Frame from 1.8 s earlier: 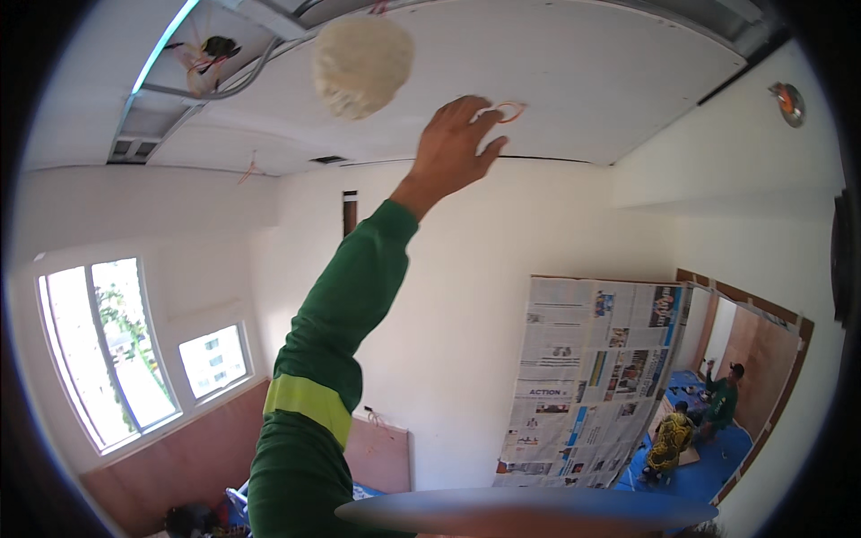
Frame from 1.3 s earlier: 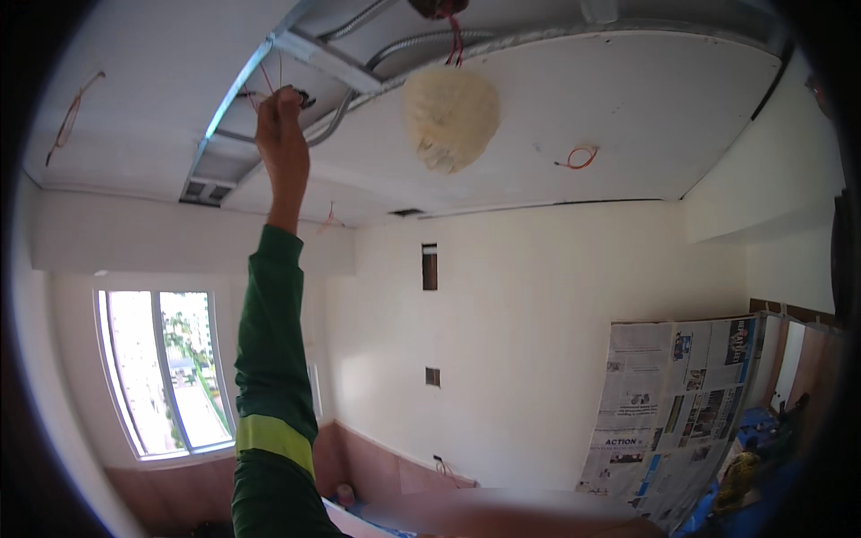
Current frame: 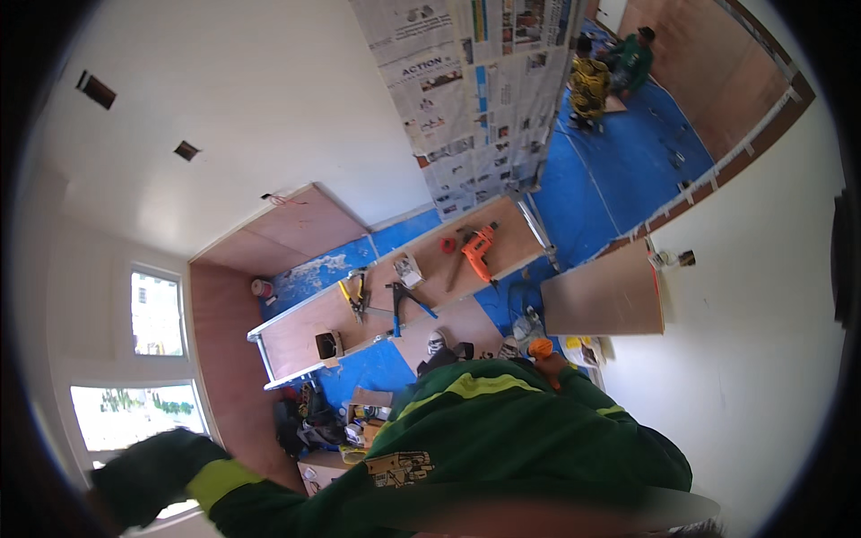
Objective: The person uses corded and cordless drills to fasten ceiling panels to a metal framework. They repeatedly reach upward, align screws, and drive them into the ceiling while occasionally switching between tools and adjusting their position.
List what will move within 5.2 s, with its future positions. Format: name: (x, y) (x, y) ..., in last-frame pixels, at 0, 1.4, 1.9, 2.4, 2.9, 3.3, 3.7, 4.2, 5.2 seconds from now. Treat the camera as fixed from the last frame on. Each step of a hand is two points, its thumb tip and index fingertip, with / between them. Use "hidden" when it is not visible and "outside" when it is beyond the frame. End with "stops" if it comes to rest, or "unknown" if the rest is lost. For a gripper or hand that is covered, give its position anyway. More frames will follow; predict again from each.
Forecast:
red-orange corded drill: (478, 247) (478, 247) (478, 247) (513, 264) (559, 463) outside outside hidden hidden
orange cordless drill: (541, 350) (464, 320) (429, 308) (449, 278) (470, 249) (471, 250) (471, 250) hidden hidden
left hand: (41, 281)/(31, 271) (461, 323)/(464, 326) (423, 322)/(417, 320) (445, 292)/(440, 283) (465, 255)/(461, 249) (457, 257)/(455, 245) (488, 397)/(503, 388) (586, 408)/(597, 411) unknown
right hand: (533, 364)/(538, 362) (475, 346)/(480, 329) (466, 275)/(486, 257) (512, 301)/(520, 286) (522, 488)/(532, 488) outside outside unknown

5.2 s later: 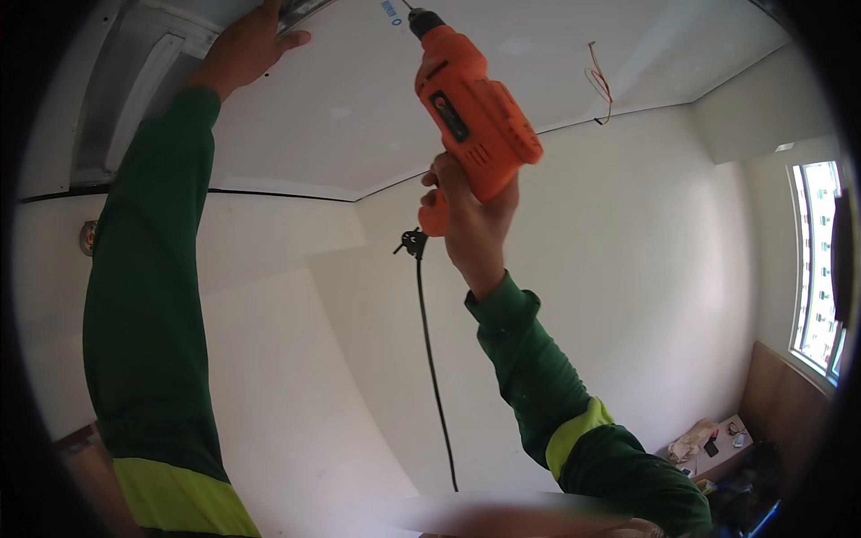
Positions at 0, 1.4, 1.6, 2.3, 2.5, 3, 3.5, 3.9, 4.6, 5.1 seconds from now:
red-orange corded drill: (471, 114) (445, 118) (445, 113) (448, 119) (452, 119) (455, 102) (470, 156) (515, 194) (511, 202) (484, 121)
left hand: (304, 28)/(277, 6) (324, 24)/(295, 2) (336, 15)/outside (341, 17)/outside (347, 18)/outside (360, 20)/(333, 4) (362, 19)/(339, 4) (388, 13)/outside outside outside
right hand: (445, 164)/(460, 140) (421, 157)/(437, 135) (420, 154)/(436, 133) (412, 156)/(417, 157) (415, 156)/(421, 153) (419, 137)/(426, 127) (432, 205)/(437, 188) (484, 237)/(486, 221) (481, 243)/(479, 230) (444, 164)/(443, 159)

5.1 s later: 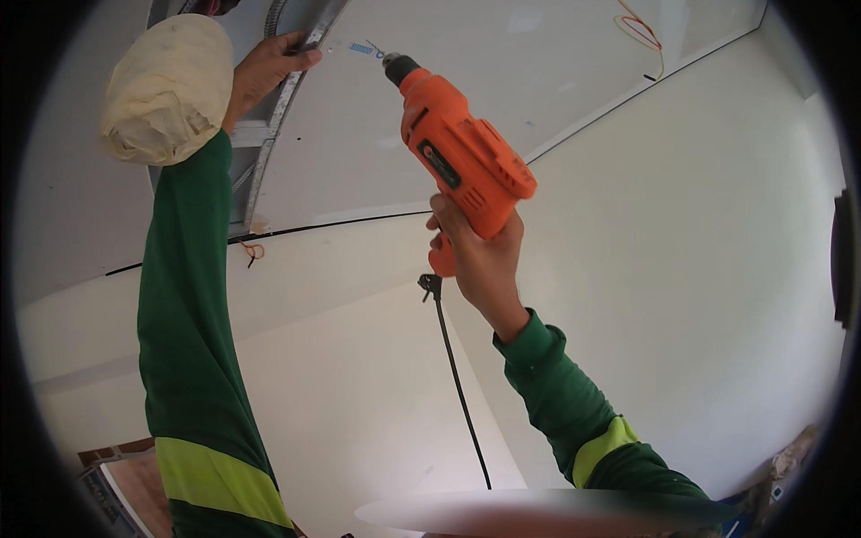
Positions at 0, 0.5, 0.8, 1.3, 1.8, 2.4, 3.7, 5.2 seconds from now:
red-orange corded drill: (460, 151) (430, 139) (429, 136) (420, 141) (420, 143) (415, 138) (418, 137) (420, 144)
left hand: (323, 55)/(319, 48) (321, 53)/(319, 45) (330, 52)/(323, 41) (340, 66)/(311, 54) (343, 64)/(300, 46) (342, 65)/(306, 47) (339, 60)/(308, 48) (340, 61)/(310, 54)
right hand: (438, 206)/(446, 196) (408, 192)/(421, 177) (408, 188)/(414, 172) (401, 192)/(409, 187) (400, 194)/(411, 195) (400, 192)/(411, 188) (404, 190)/(414, 193) (407, 195)/(418, 196)

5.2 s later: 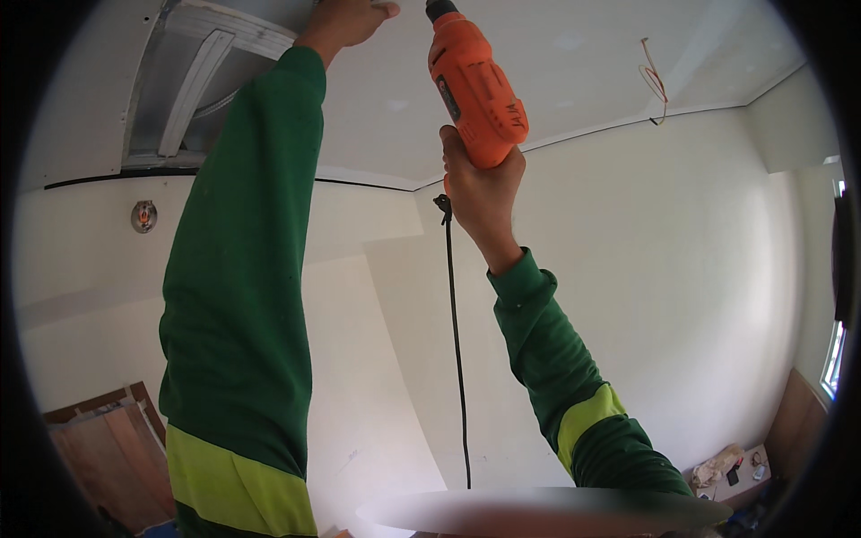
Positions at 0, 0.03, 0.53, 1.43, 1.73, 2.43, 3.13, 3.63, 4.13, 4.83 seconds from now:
red-orange corded drill: (475, 91) (475, 91) (476, 86) (479, 85) (480, 85) (480, 85) (485, 83) (493, 82) (487, 83) (501, 89)
right hand: (447, 133)/(454, 137) (447, 135)/(454, 139) (449, 131)/(454, 134) (452, 126)/(458, 131) (451, 126)/(459, 129) (453, 127)/(459, 130) (458, 131)/(471, 135) (465, 135)/(472, 135) (462, 130)/(469, 129) (469, 136)/(478, 123)

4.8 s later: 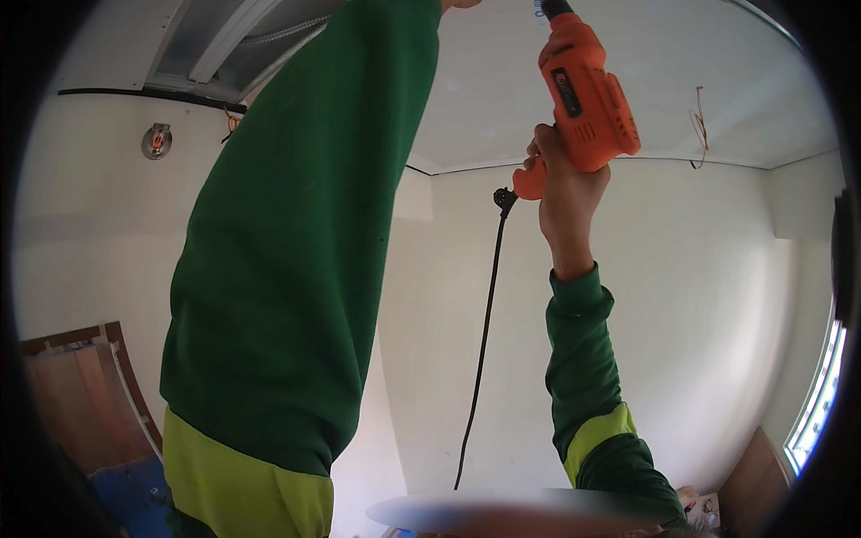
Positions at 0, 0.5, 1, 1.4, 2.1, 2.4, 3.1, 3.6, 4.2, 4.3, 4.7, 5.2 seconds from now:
red-orange corded drill: (584, 97) (585, 92) (583, 87) (577, 88) (567, 90) stops
right hand: (542, 133)/(551, 123) (541, 130)/(554, 111) (543, 127)/(552, 109) (539, 125)/(547, 115) (527, 124)/(535, 117) (522, 123)/(533, 119) (523, 123)/(533, 117) (519, 125)/(532, 121) (524, 124)/(539, 118) stops

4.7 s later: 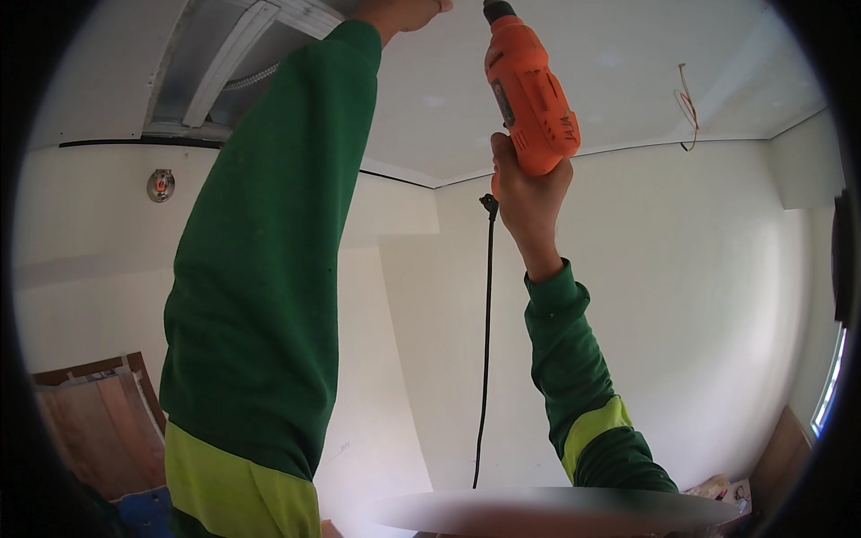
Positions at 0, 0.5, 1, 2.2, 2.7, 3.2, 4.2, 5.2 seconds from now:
red-orange corded drill: (529, 97) (525, 96) (534, 96) (536, 93) (536, 93) (531, 94) (542, 100) (521, 64)
left hand: outside (448, 5)/outside (447, 2)/outside (448, 5)/outside (445, 0)/outside (444, 1)/outside (552, 40)/(543, 70) (521, 15)/(525, 51)
right hand: (496, 142)/(509, 132) (497, 142)/(510, 129) (500, 141)/(509, 135) (505, 142)/(515, 136) (506, 141)/(517, 133) (504, 142)/(514, 132) (508, 142)/(516, 132) (499, 120)/(512, 101)

